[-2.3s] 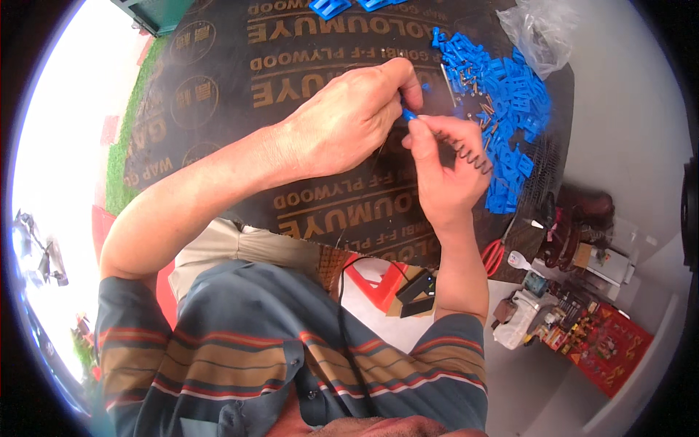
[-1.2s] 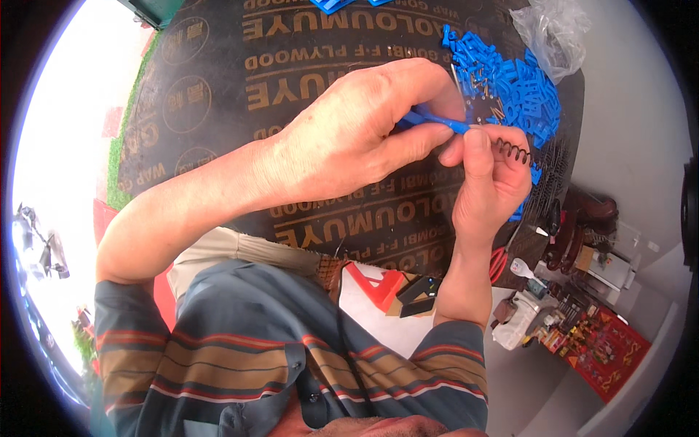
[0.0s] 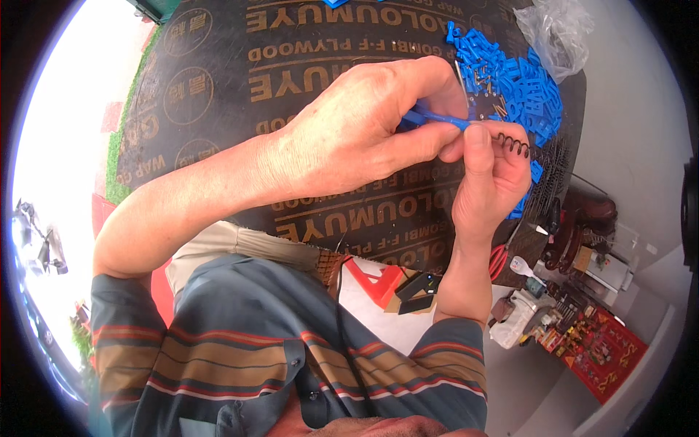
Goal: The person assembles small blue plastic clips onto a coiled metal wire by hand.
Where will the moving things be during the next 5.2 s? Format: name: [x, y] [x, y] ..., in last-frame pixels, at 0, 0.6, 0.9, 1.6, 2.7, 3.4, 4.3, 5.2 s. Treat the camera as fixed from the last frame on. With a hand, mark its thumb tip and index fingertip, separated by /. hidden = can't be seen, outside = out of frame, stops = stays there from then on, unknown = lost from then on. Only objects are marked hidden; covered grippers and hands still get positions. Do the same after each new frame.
blue plastic clip with stem: [419, 115] [418, 116] [418, 118] [417, 119] [425, 121] [427, 111] [403, 106] [415, 100]
black coiled metal wire: [511, 144] [510, 143] [512, 142] [511, 139] [502, 139] [502, 121] [490, 127] [515, 136]
left hand: [449, 137]/[447, 114] [446, 137]/[442, 114] [448, 138]/[446, 117] [443, 139]/[449, 116] [453, 142]/[444, 116] [453, 132]/[447, 109] [438, 122]/[434, 106] [442, 120]/[439, 102]
right hand: [473, 129]/[473, 126] [472, 130]/[473, 126] [474, 129]/[474, 127] [473, 129]/[473, 125] [472, 125]/[471, 130] [478, 108]/[470, 116] [455, 117]/[452, 118] [486, 120]/[481, 117]

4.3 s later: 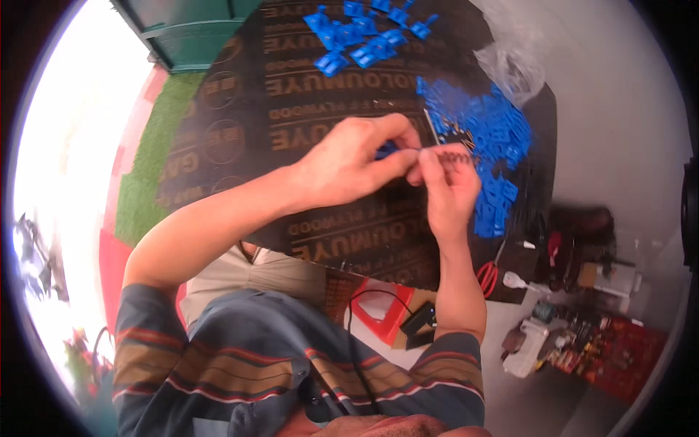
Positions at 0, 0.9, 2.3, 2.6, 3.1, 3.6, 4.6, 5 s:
blue plastic clip with stem: [387, 150] [394, 145] hidden hidden [379, 118] stops
black coiled metal wire: [457, 158] [476, 161] hidden [411, 130] [383, 89] [412, 121] [423, 148] [422, 147]
left hand: [413, 159]/[411, 149] [416, 158]/[414, 145] [395, 115]/[390, 99] [407, 122]/[405, 122] [378, 65]/[381, 77] [411, 106]/[414, 113] [409, 156]/[406, 156] [410, 152]/[407, 156]
right hand: [428, 155]/[427, 157] [451, 154]/[449, 153] [430, 149]/[423, 151] [407, 161]/[404, 164] [450, 141]/[447, 138] [455, 138]/[456, 131] [438, 138]/[436, 130] [445, 134]/[443, 124]

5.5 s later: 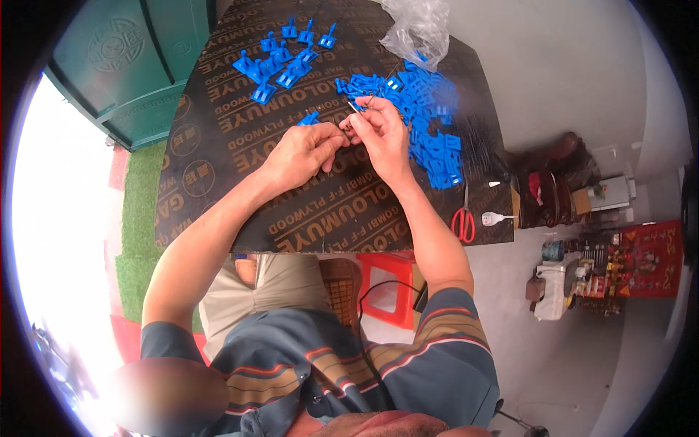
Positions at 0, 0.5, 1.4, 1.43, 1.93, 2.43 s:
left hand: [341, 140]/[342, 148] [339, 137]/[343, 143] [308, 122]/[313, 117] [302, 117]/[306, 109] [288, 108]/[290, 94] [297, 111]/[296, 102]
right hand: [355, 117]/[358, 104] [349, 119]/[357, 97] [389, 97]/[403, 77] [398, 98]/[411, 79] [445, 112]/[453, 106] [406, 88]/[408, 84]

